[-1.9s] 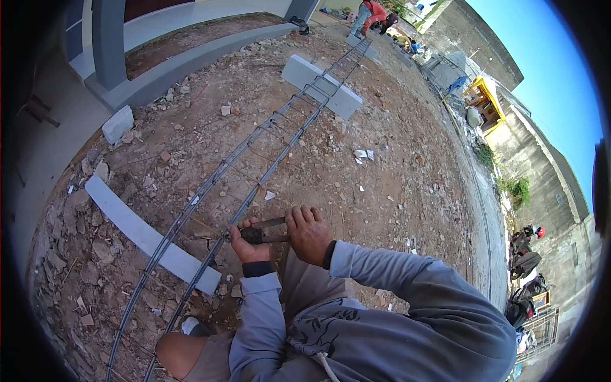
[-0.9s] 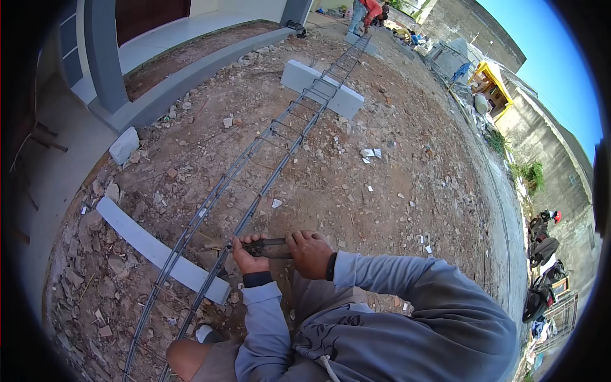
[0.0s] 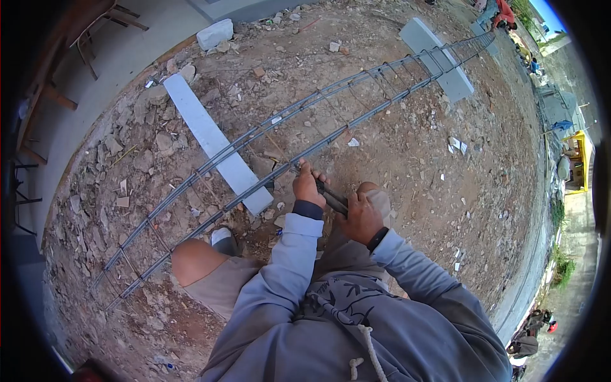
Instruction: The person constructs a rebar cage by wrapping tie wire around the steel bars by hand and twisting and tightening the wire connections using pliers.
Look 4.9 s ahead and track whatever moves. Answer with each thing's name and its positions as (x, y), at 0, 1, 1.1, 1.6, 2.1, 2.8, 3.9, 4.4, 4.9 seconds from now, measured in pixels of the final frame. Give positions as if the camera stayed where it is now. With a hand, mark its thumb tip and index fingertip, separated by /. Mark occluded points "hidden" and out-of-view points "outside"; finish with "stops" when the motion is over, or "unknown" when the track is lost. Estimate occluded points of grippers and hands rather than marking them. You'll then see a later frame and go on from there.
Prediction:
long-handled metal pliers: (327, 194) (321, 198) (319, 201) (316, 203) (318, 201) (400, 193) (351, 253) (350, 219) (322, 198)
left hand: (300, 160)/(308, 171) (303, 164)/(308, 171) (298, 169)/(303, 174) (298, 174)/(301, 179) (298, 174)/(302, 177) (302, 166)/(304, 171) (297, 175)/(295, 182) stops
right hand: (337, 215)/(353, 200) (329, 226)/(332, 215) (335, 225)/(327, 224) (334, 229)/(323, 208) (330, 234)/(326, 212) (434, 252)/(417, 236) (371, 270)/(357, 259) (366, 248)/(356, 230) (335, 225)/(325, 204)

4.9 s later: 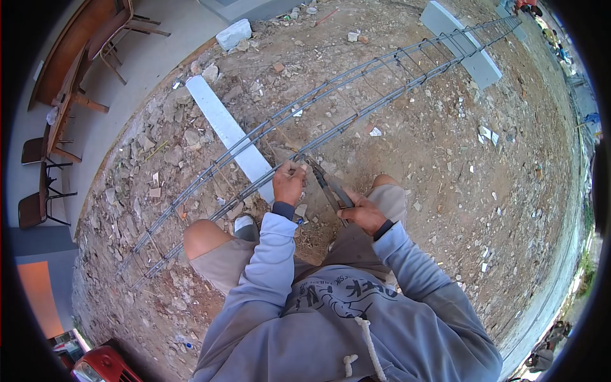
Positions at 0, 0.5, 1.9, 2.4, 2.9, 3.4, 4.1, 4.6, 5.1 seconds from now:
long-handled metal pliers: (328, 187) (328, 187) (330, 185) (360, 178) (389, 189) (432, 183) (422, 102) (407, 62) (408, 68)
left hand: (305, 166)/(303, 172) (304, 165)/(303, 172) (304, 164)/(298, 167) (303, 174)/(295, 177) (331, 126)/(325, 130) (343, 123)/(337, 131) (337, 126)/(333, 130) (335, 126)/(332, 131) (342, 100)/(340, 108)
right hand: (340, 215)/(333, 192) (337, 215)/(339, 192) (326, 205)/(323, 212) (355, 195)/(350, 198) (379, 210)/(378, 212) (414, 198)/(414, 203) (419, 119)/(428, 127) (411, 84)/(418, 75) (351, 125)/(350, 121)

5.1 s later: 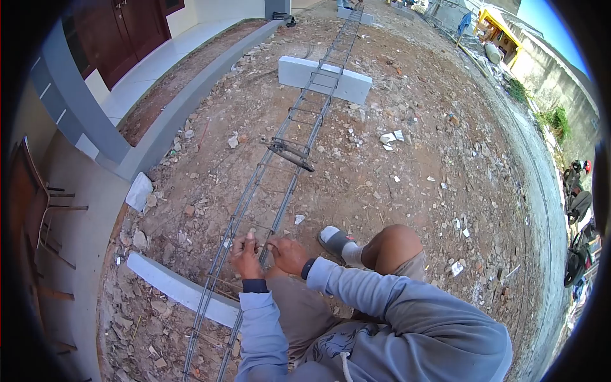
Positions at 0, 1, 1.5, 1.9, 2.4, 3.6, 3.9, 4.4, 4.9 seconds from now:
thin piece of tie wire: (260, 245) (274, 238) (273, 232) (271, 229) (275, 229) (270, 234) stops
left hand: (251, 233)/(253, 239) (268, 234)/(270, 236) (264, 230)/(261, 228) (266, 220)/(262, 226) (273, 220)/(267, 223) (273, 240)/(269, 237) (273, 241)/(268, 237) (266, 238)/(269, 242) (265, 246)/(268, 240)
right hand: (271, 248)/(268, 244) (288, 250)/(284, 249) (282, 236)/(279, 235) (277, 233)/(273, 232) (276, 233)/(276, 238) (273, 233)/(278, 233) (274, 232)/(279, 231) (274, 238)/(279, 231) (275, 232)/(278, 233)

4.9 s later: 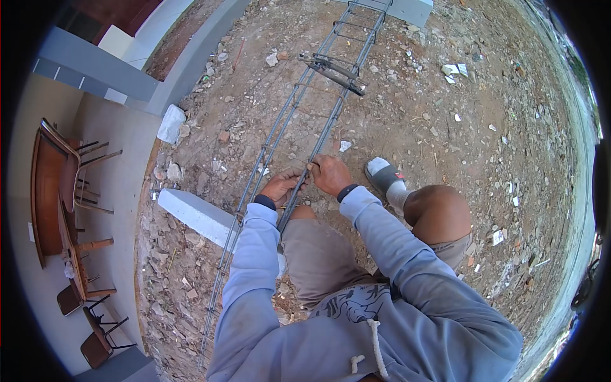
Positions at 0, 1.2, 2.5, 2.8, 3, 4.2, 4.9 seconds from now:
left hand: (300, 181)/(305, 173) (301, 168)/(304, 165) (302, 160)/(304, 163) (304, 160)/(304, 163) (305, 158)/(305, 163) (306, 176)/(306, 167) (303, 176)/(305, 166)
right hand: (312, 165)/(316, 166) (310, 165)/(316, 162) (313, 170)/(318, 167) (316, 167)/(314, 162) (315, 167)/(310, 160) (319, 182)/(321, 179) (311, 155)/(315, 148)

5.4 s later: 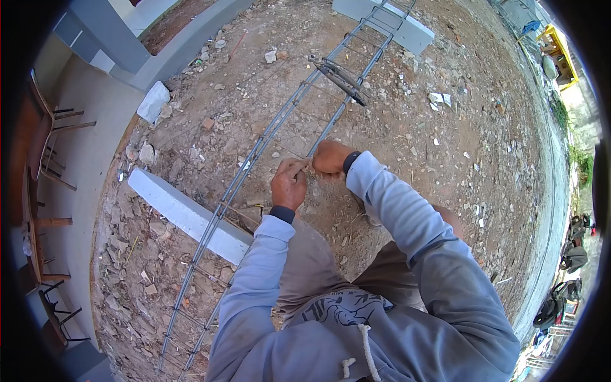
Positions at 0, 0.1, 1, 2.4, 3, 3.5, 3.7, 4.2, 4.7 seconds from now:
long-handled metal pliers: (339, 80) (339, 80) (371, 75) (342, 179) (349, 168) (351, 170) (352, 164) (350, 178) (349, 177)
left hand: (300, 172)/(307, 162) (301, 171)/(307, 162) (310, 175)/(321, 176) (315, 164)/(325, 161) (324, 150)/(330, 149) (324, 154)/(341, 153) (323, 151)/(343, 150) (327, 159)/(345, 161) (332, 159)/(344, 164)
right hand: (319, 169)/(323, 171) (327, 130)/(331, 130) (363, 115)/(362, 116) (355, 196)/(365, 202) (375, 183)/(374, 167) (369, 194)/(375, 160) (379, 172)/(375, 152) (360, 200)/(371, 198) (371, 193)/(373, 186)

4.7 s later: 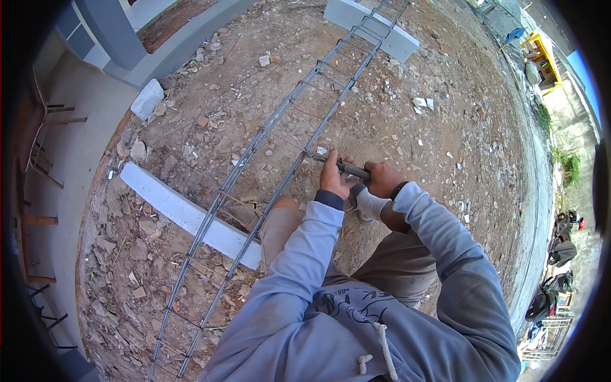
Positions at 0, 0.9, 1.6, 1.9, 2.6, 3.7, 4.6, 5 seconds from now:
long-handled metal pliers: (346, 167) (346, 167) (348, 162) (347, 164) (347, 162) (346, 173) (335, 192) (322, 180)
left hand: (330, 150)/(340, 155) (332, 150)/(341, 157) (329, 149)/(342, 149) (330, 149)/(341, 154) (333, 151)/(341, 152) (329, 152)/(337, 155) (317, 171)/(317, 170) (294, 172)/(289, 166)
right hand: (366, 181)/(368, 175) (366, 181)/(368, 172) (369, 176)/(373, 158) (369, 177)/(372, 165) (364, 182)/(371, 163) (365, 196)/(372, 176) (340, 222)/(340, 215) (324, 207)/(325, 195)

